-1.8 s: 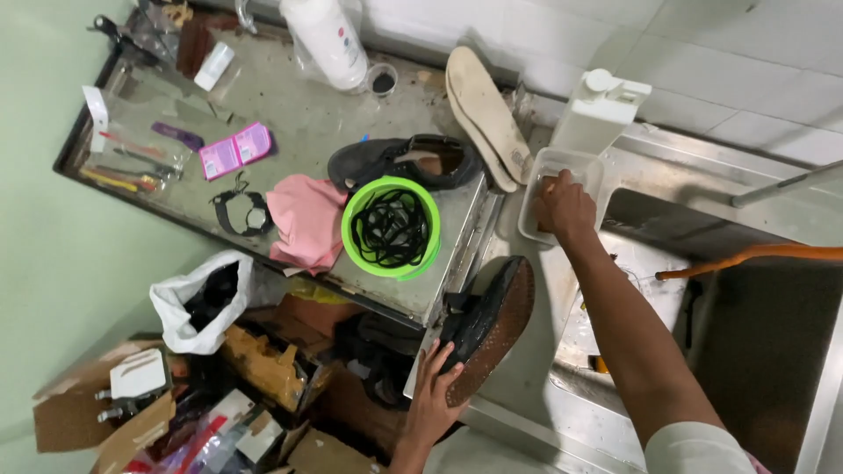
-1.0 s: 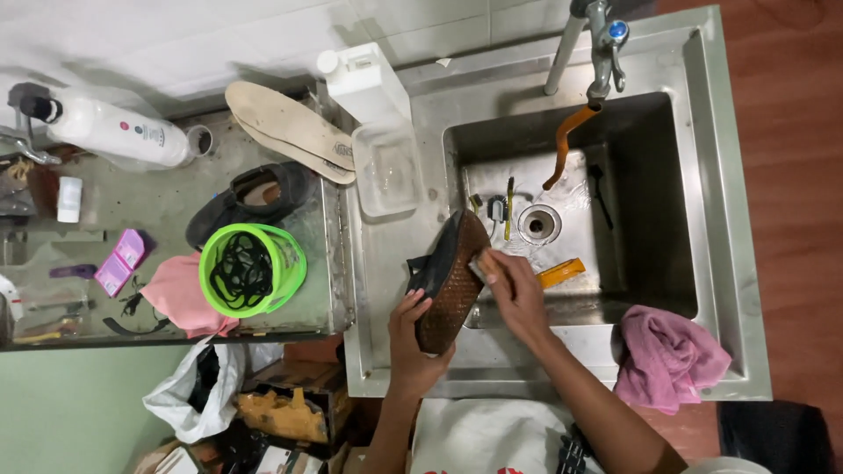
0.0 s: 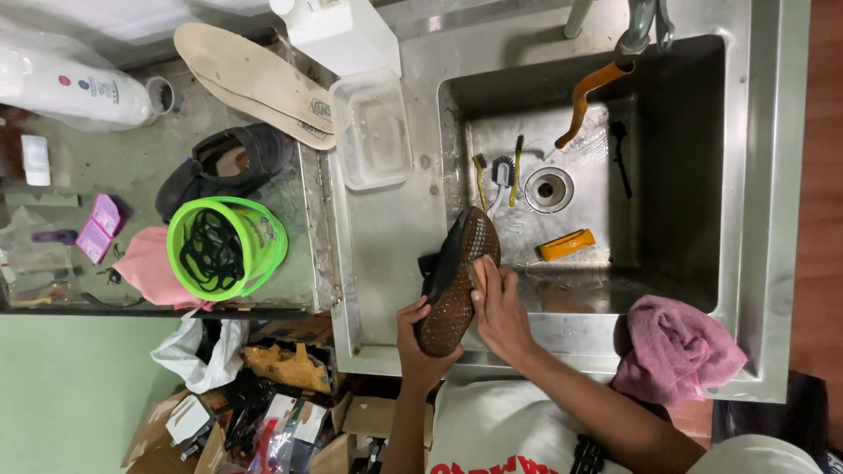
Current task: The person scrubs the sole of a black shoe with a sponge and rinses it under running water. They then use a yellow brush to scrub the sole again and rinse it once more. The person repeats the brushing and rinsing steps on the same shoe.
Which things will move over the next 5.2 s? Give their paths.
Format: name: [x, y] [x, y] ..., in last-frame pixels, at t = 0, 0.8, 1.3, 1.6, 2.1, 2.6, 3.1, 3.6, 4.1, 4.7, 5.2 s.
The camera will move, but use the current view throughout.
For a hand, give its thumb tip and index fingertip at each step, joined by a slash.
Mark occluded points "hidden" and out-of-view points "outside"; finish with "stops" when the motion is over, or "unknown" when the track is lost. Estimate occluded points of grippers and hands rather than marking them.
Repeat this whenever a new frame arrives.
wooden scrub brush: [478, 274] [488, 247] [475, 227] [474, 226] [475, 220] [480, 234] [486, 240] [495, 234] [474, 272] [475, 268] [472, 248]
right hand: [477, 291]/[486, 257] [489, 250]/[500, 226] [476, 227]/[479, 200] [471, 238]/[471, 209] [474, 220]/[480, 194] [481, 240]/[491, 215] [484, 239]/[486, 223] [494, 226]/[505, 216] [472, 287]/[486, 254] [472, 281]/[486, 253] [470, 260]/[480, 228]

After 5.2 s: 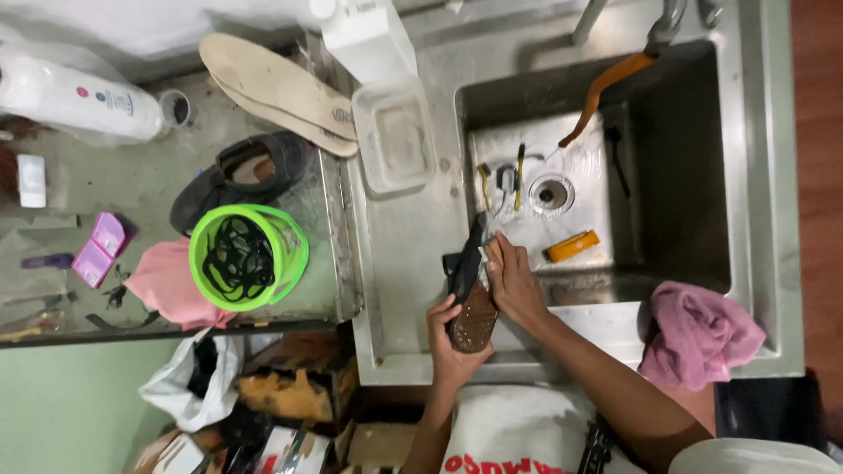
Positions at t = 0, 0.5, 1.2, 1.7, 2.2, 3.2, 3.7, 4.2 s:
black shoe with brown sole: [472, 286] [449, 271] [442, 268] [450, 266] [452, 268] [448, 275] [425, 285] [425, 283]
wooden scrub brush: [493, 250] [531, 229] [468, 267] [500, 185] [490, 261] [484, 248] [474, 277] [444, 299]
left hand: [487, 335]/[458, 310] [450, 334]/[450, 326] [435, 326]/[438, 323] [435, 325]/[452, 325] [439, 324]/[452, 327] [452, 338]/[449, 331] [432, 351]/[391, 322] [425, 353]/[382, 324]
right hand: [493, 261]/[498, 232] [527, 236]/[537, 204] [473, 285]/[460, 265] [503, 192]/[498, 166] [497, 278]/[493, 245] [485, 264]/[493, 234] [474, 294]/[470, 267] [436, 315]/[438, 286]

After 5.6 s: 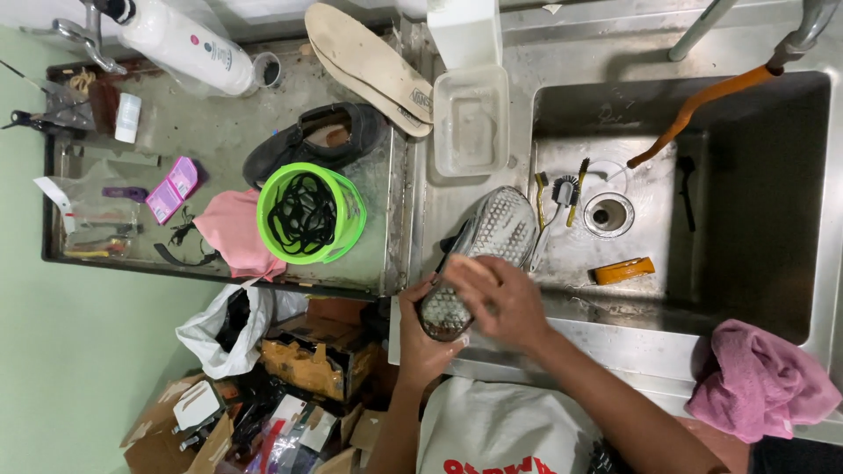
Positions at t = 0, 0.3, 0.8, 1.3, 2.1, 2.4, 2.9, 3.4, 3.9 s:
black shoe with brown sole: [481, 257] [473, 265] [473, 269] [470, 271] [497, 270] [508, 277] [485, 274] [466, 273] [463, 273]
wooden scrub brush: [465, 274] [524, 201] [531, 201] [522, 210] [578, 224] [576, 242] [586, 254] [535, 244] [499, 254]
left hand: [468, 332]/[429, 290] [470, 337]/[425, 291] [467, 340]/[431, 295] [463, 339]/[430, 298] [465, 333]/[485, 326] [479, 336]/[499, 335] [474, 342]/[453, 305] [458, 328]/[421, 292] [457, 328]/[422, 295]
right hand: [462, 290]/[455, 265] [518, 210]/[521, 183] [530, 210]/[533, 186] [516, 219]/[526, 191] [586, 206]/[587, 202] [573, 227]/[577, 223] [589, 238]/[592, 228] [537, 261]/[540, 233] [497, 270]/[496, 247]

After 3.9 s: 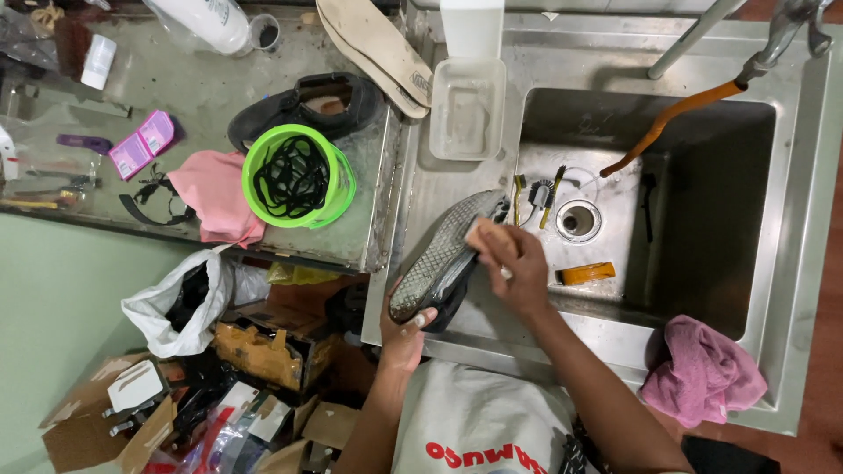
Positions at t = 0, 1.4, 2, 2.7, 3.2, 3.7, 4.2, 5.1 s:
black shoe with brown sole: [445, 259] [452, 263] [458, 270] [455, 272] [458, 271] [455, 269] [464, 268] [458, 265]
wooden scrub brush: [486, 238] [516, 226] [507, 208] [502, 208] [525, 215] [494, 252] [462, 271] [501, 189]
left hand: [436, 312]/[403, 278] [452, 331]/[413, 278] [448, 335]/[417, 289] [446, 338]/[416, 292] [443, 338]/[414, 293] [442, 336]/[413, 289] [453, 341]/[419, 294] [454, 331]/[417, 289]
right hand: [483, 255]/[484, 231] [512, 240]/[514, 217] [502, 225]/[502, 200] [502, 223]/[503, 195] [525, 228]/[528, 206] [495, 269]/[499, 245] [470, 282]/[457, 271] [503, 207]/[499, 185]

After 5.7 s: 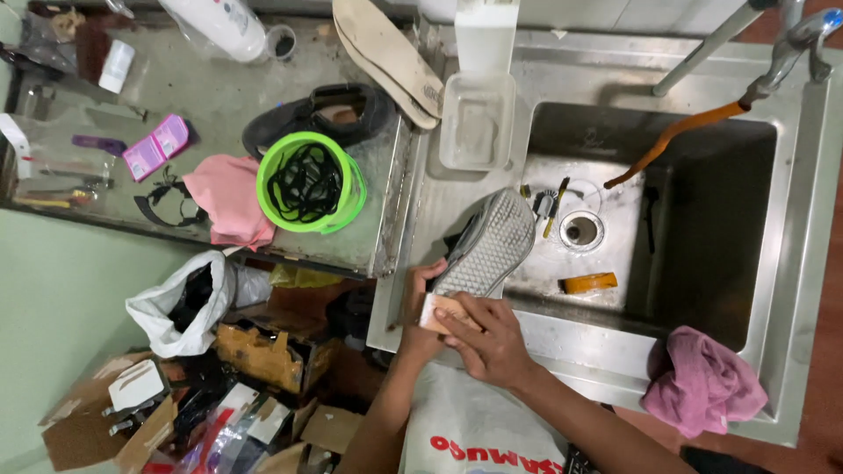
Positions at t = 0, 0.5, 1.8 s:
wooden scrub brush: [444, 313] [441, 303] [471, 265]
left hand: [476, 321]/[442, 272] [464, 334]/[428, 289] [458, 326]/[427, 275]
right hand: [446, 335]/[439, 316] [456, 324]/[441, 310] [482, 286]/[468, 264]

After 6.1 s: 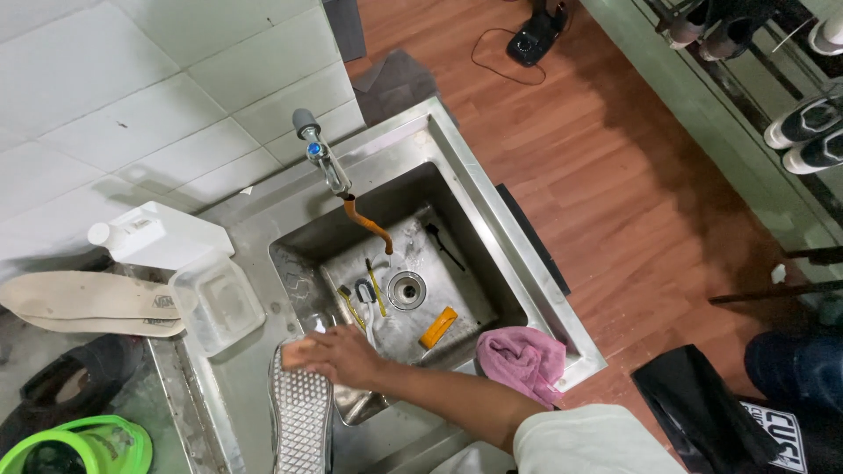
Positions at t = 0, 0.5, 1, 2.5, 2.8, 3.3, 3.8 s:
black shoe with brown sole: hidden hidden [291, 456] [307, 420] [303, 426] [316, 405] [373, 336]
wooden scrub brush: [302, 354] [302, 406] [286, 460] [305, 324] [339, 334] [391, 348] [391, 348]
orange faucet hose: [367, 224] [367, 224] [367, 224] [367, 224] [367, 224] [367, 224] [387, 243]
right hand: [312, 372]/[294, 359] [315, 418]/[294, 420] [310, 454]/[293, 447] [318, 335]/[305, 320] [376, 342]/[398, 344] [391, 261]/[420, 232] [424, 294]/[421, 291]

